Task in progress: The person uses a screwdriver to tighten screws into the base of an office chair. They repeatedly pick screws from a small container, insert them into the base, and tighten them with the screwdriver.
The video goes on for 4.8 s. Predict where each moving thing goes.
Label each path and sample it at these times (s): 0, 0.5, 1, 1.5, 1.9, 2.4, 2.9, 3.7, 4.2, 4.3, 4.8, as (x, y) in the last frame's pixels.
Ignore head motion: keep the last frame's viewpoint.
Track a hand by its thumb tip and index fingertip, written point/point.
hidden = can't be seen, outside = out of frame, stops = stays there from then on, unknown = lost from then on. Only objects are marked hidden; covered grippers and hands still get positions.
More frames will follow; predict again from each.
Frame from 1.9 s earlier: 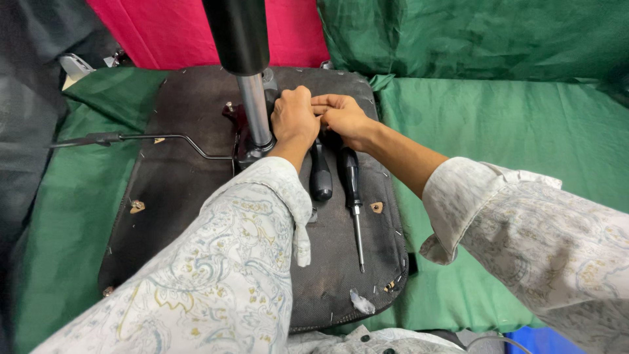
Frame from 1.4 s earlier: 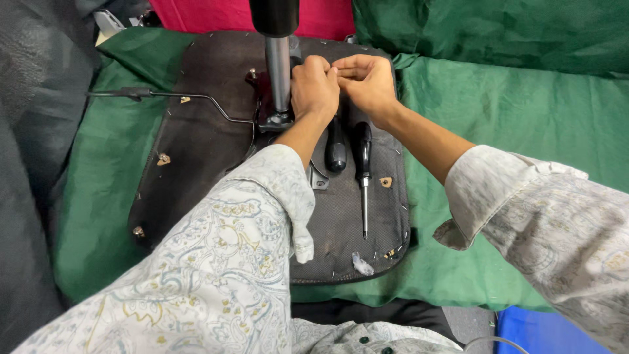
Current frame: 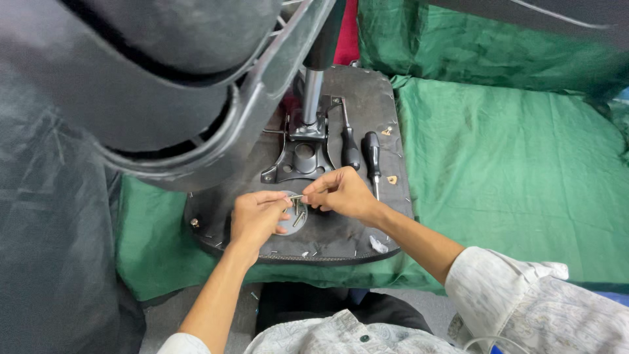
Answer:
silver screw: (296, 197) (285, 224) (272, 232) stops
left hand: (288, 202)/(288, 199) (276, 231)/(274, 226) (269, 236)/(264, 229) (259, 226)/(257, 223) (238, 194)/(241, 191) (228, 129)/(232, 130) (260, 106)/(259, 102) (272, 95)/(274, 97) (274, 99)/(274, 95) (271, 96)/(274, 95) (268, 96)/(275, 90)
right hand: (307, 198)/(304, 196) (297, 227)/(297, 223) (299, 231)/(293, 223) (289, 218)/(287, 217) (240, 188)/(239, 188) (233, 127)/(234, 130) (247, 116)/(251, 109) (255, 128)/(267, 112) (252, 123)/(263, 111) stops

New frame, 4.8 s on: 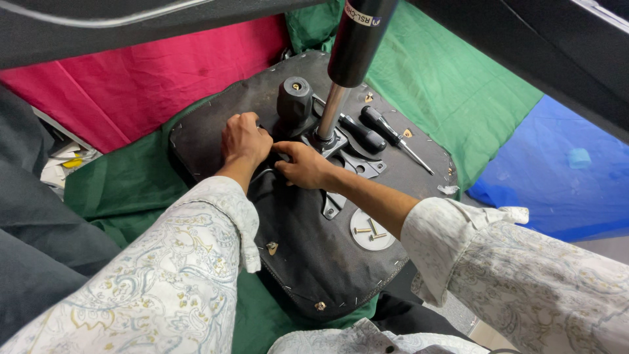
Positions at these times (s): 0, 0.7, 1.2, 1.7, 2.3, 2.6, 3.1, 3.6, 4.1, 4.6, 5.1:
screwdriver with rounded black handle: (351, 125) (351, 125) (351, 125) (352, 128) (367, 122) (379, 134) (362, 159) (321, 136) (289, 107) (277, 97) (269, 95)
left hand: (258, 129)/(256, 120) (263, 131)/(253, 121) (324, 143)/(326, 142) (361, 171)/(362, 159) (343, 173)/(341, 161) (331, 161)/(323, 156) (292, 151)/(297, 168) (256, 138)/(260, 136) (262, 138)/(247, 125) (260, 127)/(257, 122) (254, 126)/(255, 128)
right hand: (277, 165)/(268, 149) (291, 157)/(280, 150) (359, 145)/(366, 144) (371, 150)/(381, 133) (391, 129)/(396, 127) (438, 126)/(424, 144) (408, 139)/(406, 155) (354, 123)/(348, 127) (287, 96)/(302, 83) (262, 80)/(284, 80) (251, 88)/(273, 71)

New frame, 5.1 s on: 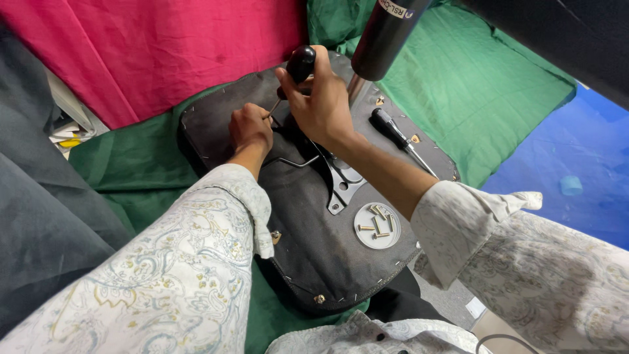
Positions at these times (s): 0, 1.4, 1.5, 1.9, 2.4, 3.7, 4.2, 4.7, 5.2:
screwdriver with rounded black handle: (290, 84) (285, 79) (283, 79) (278, 79) (283, 79) (282, 72) (279, 68) (268, 74) (276, 74)
right hand: (277, 73)/(299, 59) (276, 74)/(289, 57) (273, 73)/(288, 58) (264, 78)/(281, 66) (270, 76)/(285, 70) (265, 71)/(284, 61) (269, 74)/(277, 48) (255, 81)/(272, 57) (258, 77)/(276, 61)

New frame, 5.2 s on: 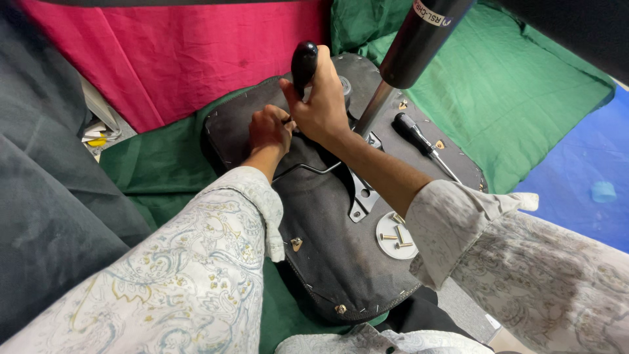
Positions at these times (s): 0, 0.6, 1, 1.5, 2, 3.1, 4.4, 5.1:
screwdriver with rounded black handle: (301, 79) (331, 59) (317, 94) (342, 201) (322, 201) stops
right hand: (284, 81)/(302, 66) (315, 67)/(323, 43) (312, 106)/(310, 85) (322, 209)/(320, 199) (301, 189)/(316, 181) (292, 137)/(299, 115) (299, 140)/(294, 122) (298, 148)/(304, 108)

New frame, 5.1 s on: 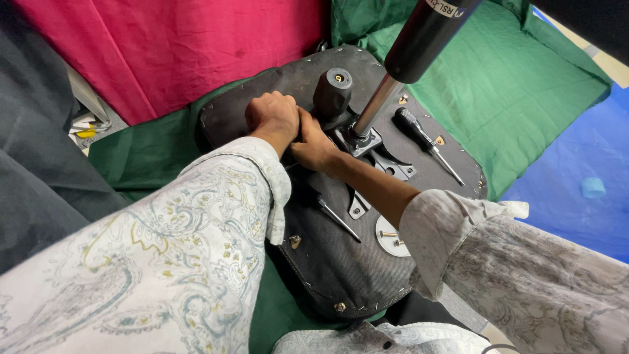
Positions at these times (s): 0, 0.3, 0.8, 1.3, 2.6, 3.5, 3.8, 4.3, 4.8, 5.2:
right hand: (290, 145)/(296, 103) (282, 152)/(293, 111) (284, 151)/(292, 113) (278, 155)/(290, 115) (280, 154)/(296, 113) (283, 151)/(299, 107) (285, 153)/(298, 111) (278, 158)/(301, 107) (280, 153)/(299, 110) (293, 138)/(303, 121)

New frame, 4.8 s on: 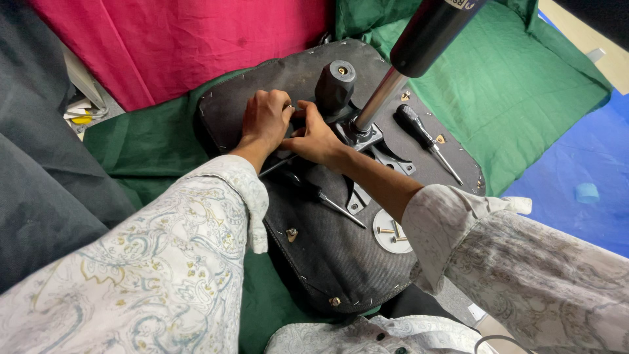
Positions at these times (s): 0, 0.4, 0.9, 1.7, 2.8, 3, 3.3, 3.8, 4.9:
screwdriver with rounded black handle: (319, 196) (319, 196) (315, 188) (314, 87) (314, 61) (312, 60) (308, 60) (306, 55) (303, 48)
left hand: (293, 108)/(288, 104) (291, 111)/(283, 100) (282, 117)/(285, 100) (276, 120)/(284, 99) (288, 107)/(286, 103) stops
right hand: (279, 146)/(300, 103) (293, 131)/(303, 114) (302, 194)/(303, 173) (311, 74)/(312, 70) (299, 56)/(322, 46) (296, 54)/(319, 45) (292, 54)/(315, 44) (289, 53)/(311, 48) (288, 50)/(303, 39)

